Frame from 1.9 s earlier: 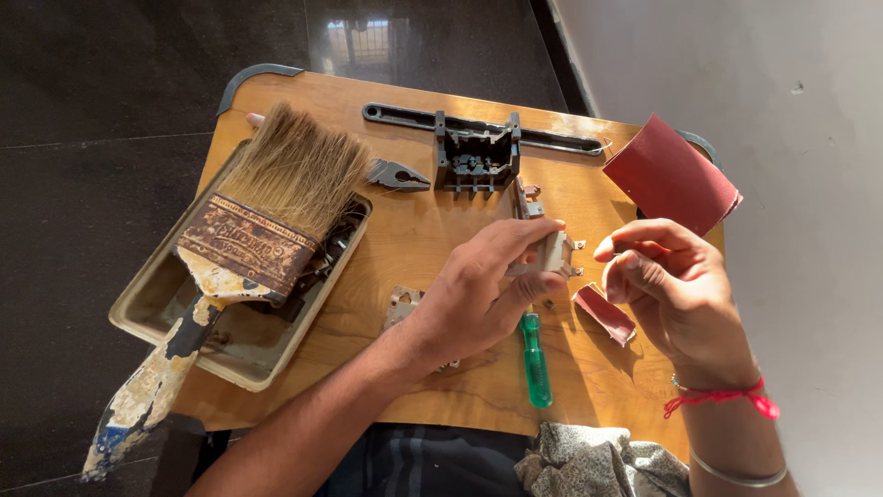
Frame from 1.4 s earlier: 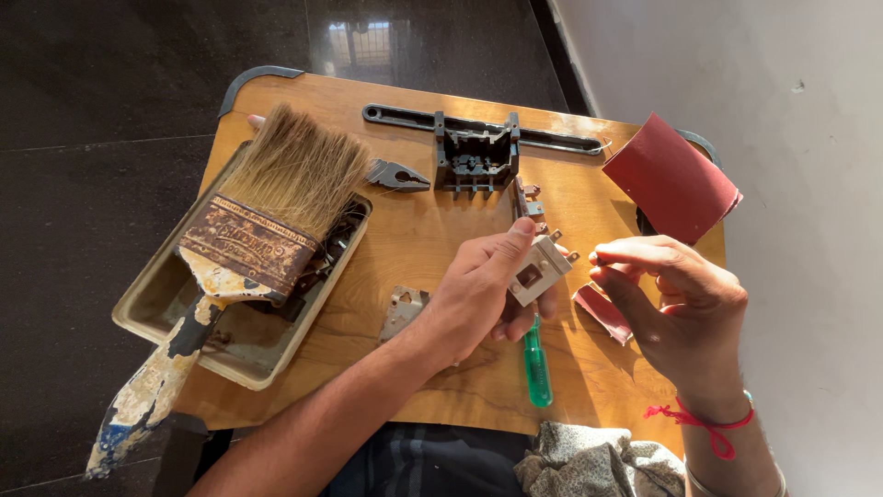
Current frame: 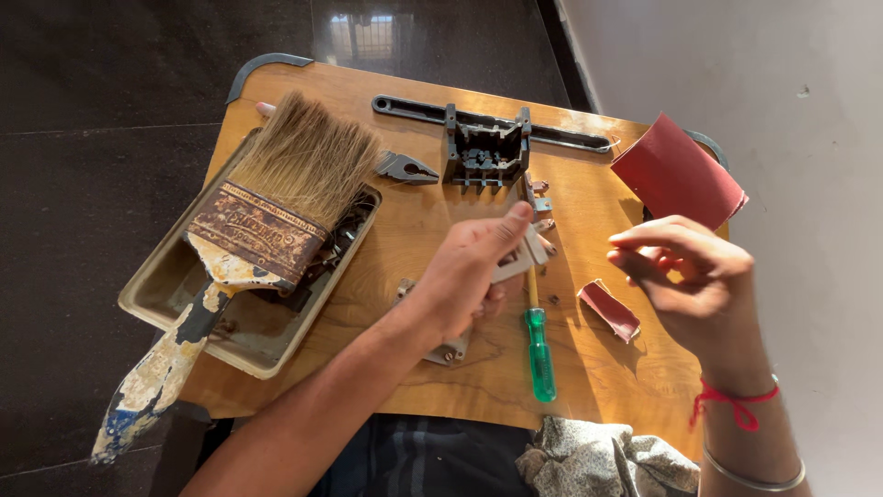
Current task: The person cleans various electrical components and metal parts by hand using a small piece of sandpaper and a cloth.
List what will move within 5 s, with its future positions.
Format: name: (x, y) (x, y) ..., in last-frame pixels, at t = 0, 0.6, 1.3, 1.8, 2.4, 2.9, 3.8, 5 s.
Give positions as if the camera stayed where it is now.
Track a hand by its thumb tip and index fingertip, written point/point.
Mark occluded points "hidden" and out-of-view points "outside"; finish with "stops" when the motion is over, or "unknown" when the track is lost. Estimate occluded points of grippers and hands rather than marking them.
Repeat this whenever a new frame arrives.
beige square coil bobbin: (516, 257) (499, 239) (494, 244) (475, 247) stops
small folded red sandpaper piece: (608, 311) (608, 311) (608, 311) (608, 311) (615, 322) (633, 307) (609, 307) (622, 276)
tiny copper contact piece: (555, 300) (567, 285) (582, 267) (594, 281) (600, 272) (628, 311) hidden hidden
left hand: (519, 207)/(522, 264) (512, 205)/(492, 232) (499, 218)/(477, 221) (588, 291)/(589, 275) (587, 279)/(593, 270) (612, 312)/(624, 308) (590, 309)/(593, 277) (583, 285)/(606, 256)
right hand: (617, 261)/(618, 240) (551, 283)/(555, 275) (597, 271)/(595, 266) (594, 292)/(606, 280) (610, 314)/(620, 299) (630, 293)/(635, 287) (624, 306)/(630, 284) (615, 280)/(625, 267)

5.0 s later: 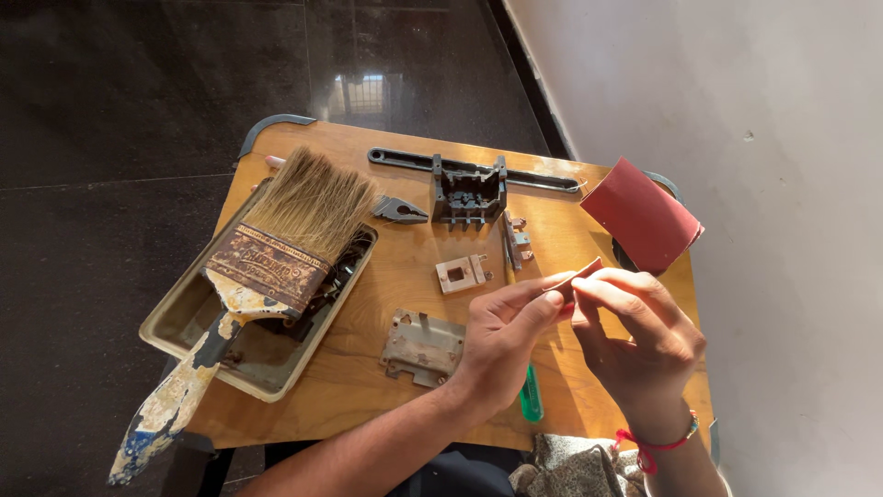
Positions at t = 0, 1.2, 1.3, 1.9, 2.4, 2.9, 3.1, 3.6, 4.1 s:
small folded red sandpaper piece: (574, 280) (474, 197) (445, 193) (454, 211) (575, 271) (630, 310) (629, 309) stops
tiny copper contact piece: hidden hidden hidden hidden (621, 290) (645, 323) (648, 319) hidden hidden
left hand: (555, 299)/(574, 273) (458, 221)/(462, 185) (432, 224)/(433, 185) (437, 234)/(442, 198) (555, 281)/(567, 258) (603, 301)/(610, 273) (608, 332)/(620, 301) (610, 380)/(617, 319) (611, 375)/(617, 315)
right hand: (581, 292)/(587, 279) (588, 314)/(580, 294) (583, 307)/(577, 287) (451, 328)/(460, 318) (626, 296)/(627, 287) (652, 330)/(652, 320) (657, 325)/(657, 313) (642, 325)/(638, 305) (633, 317)/(642, 306)

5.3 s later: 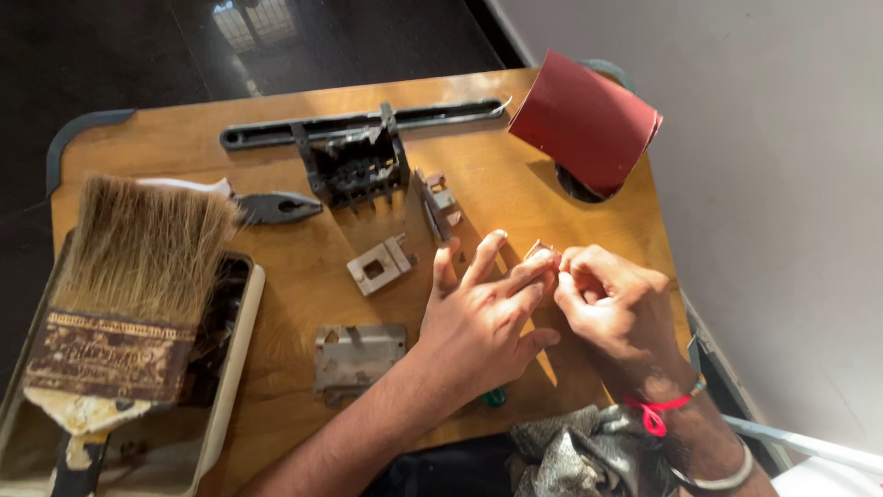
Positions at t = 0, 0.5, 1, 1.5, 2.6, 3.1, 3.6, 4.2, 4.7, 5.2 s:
small folded red sandpaper piece: (546, 260) (560, 273) (544, 263) (548, 270) (575, 274) (604, 258) (570, 254) (568, 250) (556, 290) (546, 281)
tiny copper contact piece: hidden hidden hidden hidden (627, 274) (605, 276) hidden hidden (588, 270) hidden
left hand: (547, 343)/(540, 285) (540, 345)/(540, 287) (538, 345)/(542, 286) (539, 348)/(545, 291) (551, 274)/(547, 262) (588, 285)/(592, 281) (551, 273)/(553, 274) (552, 276)/(551, 276) (543, 298)/(531, 290) (518, 305)/(518, 300)
right hand: (569, 278)/(576, 272) (578, 282)/(580, 273) (562, 279)/(561, 272) (570, 288)/(572, 283) (645, 275)/(636, 266) (607, 281)/(627, 264) (562, 279)/(602, 275) (565, 277)/(609, 271) (589, 270)/(623, 262) (547, 281)/(562, 265)

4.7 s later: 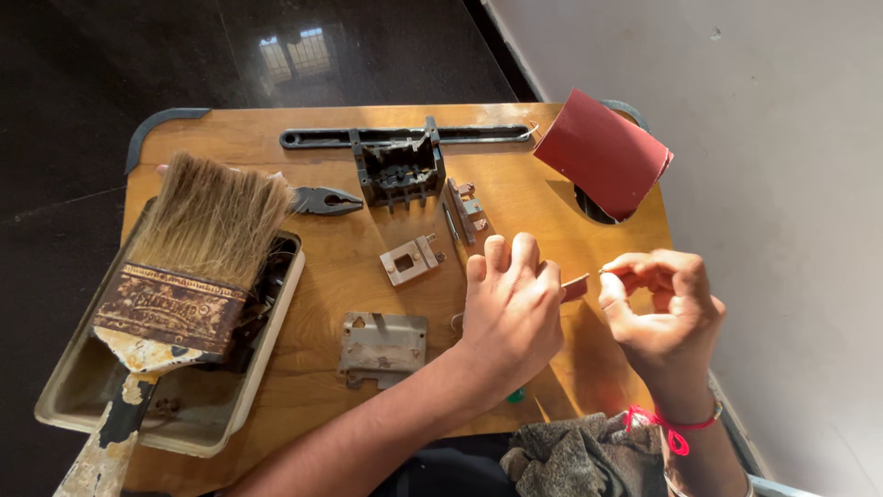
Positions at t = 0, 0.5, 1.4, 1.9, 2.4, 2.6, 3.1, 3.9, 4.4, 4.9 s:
small folded red sandpaper piece: (570, 290) (560, 283) (560, 277) (564, 275) (561, 276) (563, 274) (560, 277) (556, 277) (550, 276) (562, 280)
left hand: (556, 297)/(546, 288) (532, 304)/(533, 298) (551, 365)/(527, 318) (549, 364)/(533, 305) (544, 362)/(530, 312) (543, 362)/(526, 324) (542, 359)/(535, 311) (541, 359)/(533, 304) (542, 362)/(529, 318) (543, 366)/(532, 315)
right hand: (603, 274)/(636, 266) (562, 282)/(577, 268) (572, 275)/(599, 269) (573, 271)/(591, 278) (568, 274)/(590, 276) (570, 271)/(581, 278) (571, 272)/(587, 274) (566, 268)/(583, 273) (571, 267)/(590, 271) (567, 278)/(576, 281)

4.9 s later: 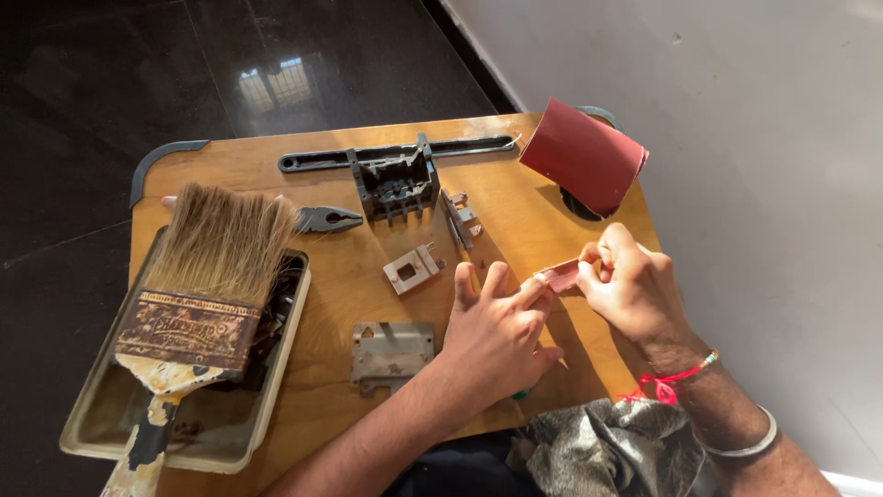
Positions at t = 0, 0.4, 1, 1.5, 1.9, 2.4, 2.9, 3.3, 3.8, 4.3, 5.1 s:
tiny copper contact piece: hidden hidden (612, 264) (584, 290) (582, 288) (579, 294) (583, 293) hidden hidden hidden hidden
left hand: (551, 360)/(537, 312) (550, 355)/(531, 315) (554, 348)/(536, 313) (560, 299)/(566, 284) (571, 306)/(576, 292) (569, 311)/(573, 298) (571, 307)/(576, 291) (555, 344)/(537, 290) (560, 354)/(533, 303) stops
right hand: (569, 273)/(577, 276) (585, 257)/(604, 260) (622, 265)/(617, 253) (603, 287)/(587, 280) (601, 291)/(586, 285) (592, 303)/(580, 290) (600, 303)/(587, 292) (572, 276)/(577, 269) (554, 283)/(569, 281) (561, 277)/(567, 273) (559, 283)/(572, 274)

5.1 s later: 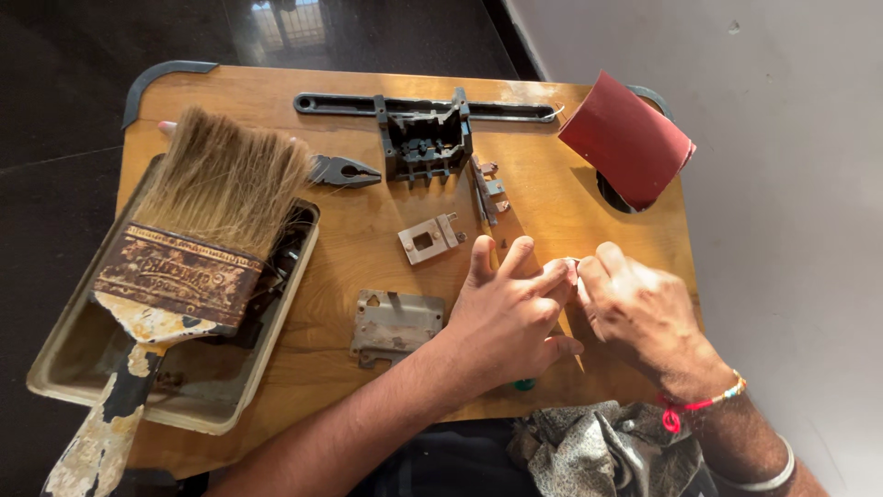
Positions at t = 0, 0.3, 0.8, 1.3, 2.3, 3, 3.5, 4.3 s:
left hand: (572, 352)/(557, 290) (568, 353)/(551, 292) (569, 356)/(538, 304) (566, 355)/(537, 302) (557, 349)/(542, 303) (561, 349)/(549, 291) (560, 350)/(551, 289) (558, 368)/(546, 288)
right hand: (581, 277)/(596, 269) (584, 278)/(598, 273) (591, 266)/(603, 274) (602, 246)/(619, 268) (588, 261)/(598, 270) (576, 265)/(595, 266) (580, 268)/(578, 256) (581, 268)/(583, 259)

